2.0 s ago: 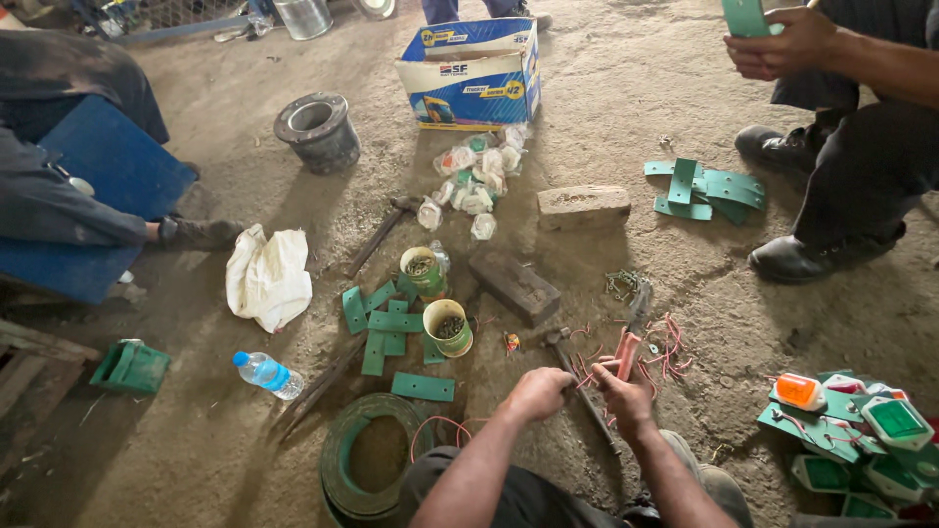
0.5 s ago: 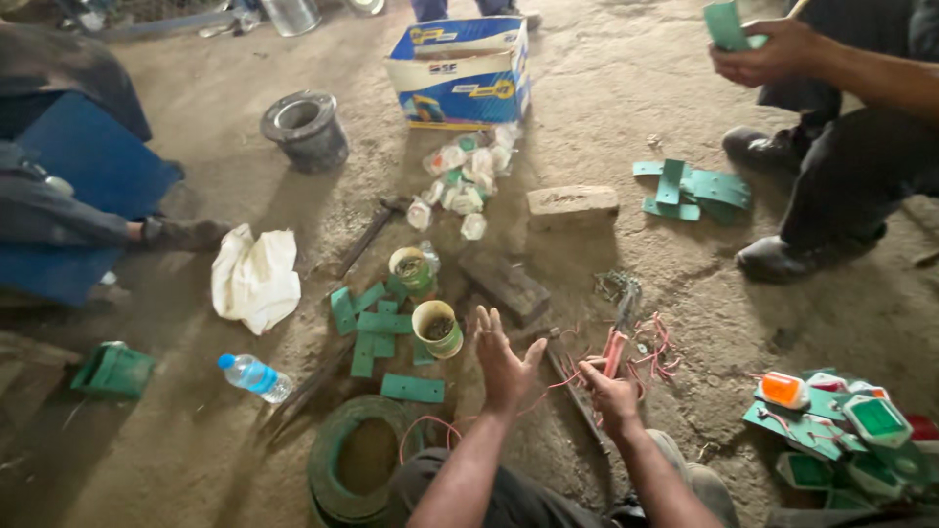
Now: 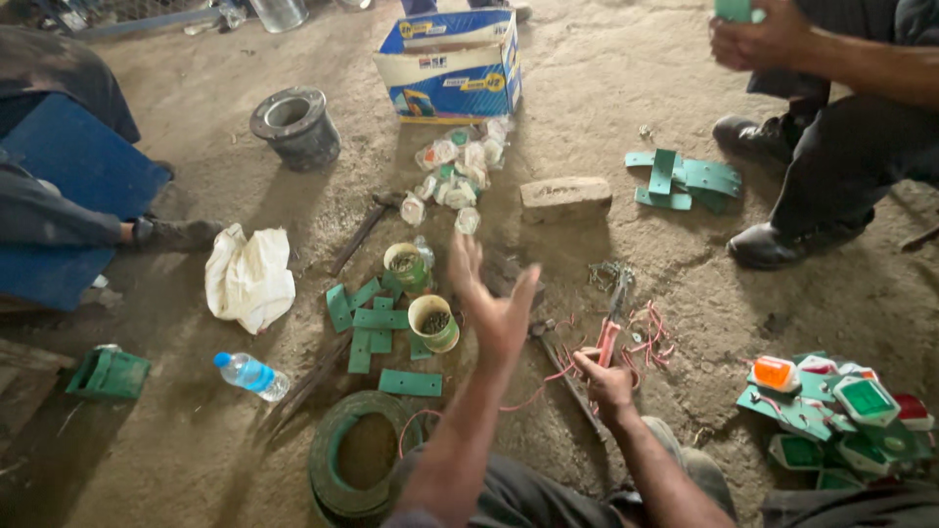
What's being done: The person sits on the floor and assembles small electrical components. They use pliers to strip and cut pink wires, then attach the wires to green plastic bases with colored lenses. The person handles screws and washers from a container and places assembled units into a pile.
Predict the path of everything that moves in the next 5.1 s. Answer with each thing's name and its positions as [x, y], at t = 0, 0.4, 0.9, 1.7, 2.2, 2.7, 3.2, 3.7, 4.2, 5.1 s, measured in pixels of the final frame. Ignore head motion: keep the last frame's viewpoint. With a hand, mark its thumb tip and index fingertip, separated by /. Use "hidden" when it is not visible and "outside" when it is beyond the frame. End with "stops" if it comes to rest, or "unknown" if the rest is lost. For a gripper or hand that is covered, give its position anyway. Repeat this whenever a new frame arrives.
pliers with pink handles: [610, 326] [606, 331] [603, 332] [610, 321] [605, 287] [616, 301] [576, 340] [565, 344] stops
long pink wire: [528, 399] [523, 403] [521, 406] [521, 401] [444, 418] [461, 417] [451, 404] [449, 392] [459, 386] [450, 405]
left hand: [536, 274]/[457, 248] [604, 218]/[393, 194] [601, 216]/[403, 175] [555, 275]/[551, 260] [573, 354]/[571, 352] [566, 350]/[570, 358] [544, 329]/[546, 324] [545, 333]/[544, 332] [543, 334]/[541, 330] [543, 339]/[548, 344]
right hand: [577, 357]/[579, 356] [573, 356]/[575, 355] [569, 356]/[573, 355] [579, 346]/[581, 346] [586, 324]/[589, 321] [601, 345]/[606, 340] [590, 392]/[577, 368] [583, 393]/[579, 368] [593, 395]/[573, 366] [591, 385]/[571, 368]

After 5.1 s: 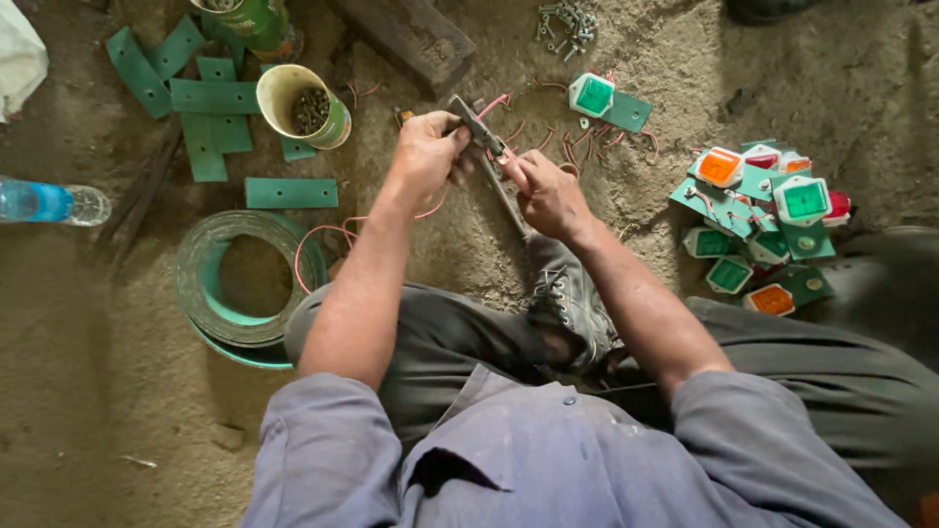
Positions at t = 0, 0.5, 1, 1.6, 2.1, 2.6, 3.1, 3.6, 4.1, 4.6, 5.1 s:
pliers with pink handles: [500, 154] [492, 156] [487, 162] [486, 205] [499, 206] stops
long pink wire: [352, 221] [361, 212] [356, 206] [353, 203] [342, 189] [341, 197] [335, 223] [341, 227] [347, 223] [352, 225] [347, 247]
green lens light on green base: [603, 101] [603, 101] [603, 101] [603, 101] [605, 103] [531, 134] [516, 136] stops
left hand: [469, 130]/[475, 136] [487, 137]/[466, 138] [489, 125]/[468, 134] [420, 95]/[422, 108] [414, 84]/[409, 88] [425, 88]/[421, 91] [472, 120]/[481, 134] [492, 164]/[499, 157] [475, 184]/[490, 173] [481, 164]/[487, 162] [492, 184]/[498, 180]
right hand: [523, 186]/[503, 166] [504, 216]/[485, 193] [483, 215]/[468, 191] [499, 204]/[508, 193] [628, 132]/[629, 75] [544, 173]/[560, 137] [504, 147]/[492, 114] [519, 169]/[513, 153] [515, 192]/[501, 151] [519, 153]/[524, 168] [515, 180]/[527, 166]

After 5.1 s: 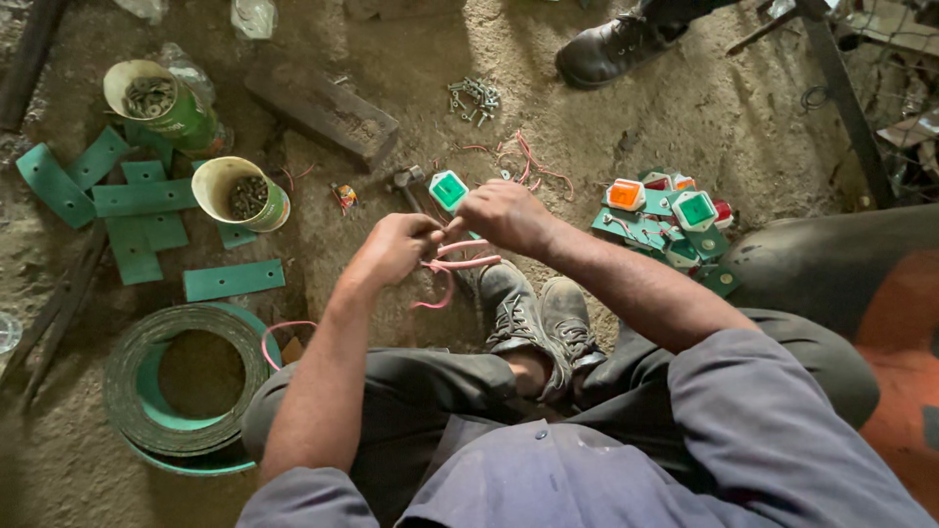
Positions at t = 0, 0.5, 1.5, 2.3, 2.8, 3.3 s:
long pink wire: [301, 323] [301, 324] [420, 308] [288, 337] [307, 304] [312, 316]
left hand: [435, 239]/[439, 234] [433, 226]/[430, 221] [445, 219]/[447, 228] [441, 219]/[441, 223] [437, 222]/[439, 216] [457, 222]/[448, 192]
right hand: [455, 231]/[464, 217] [460, 238]/[455, 225] [469, 226]/[462, 205] [464, 224]/[474, 211] [467, 215]/[464, 232] [463, 207]/[453, 210]

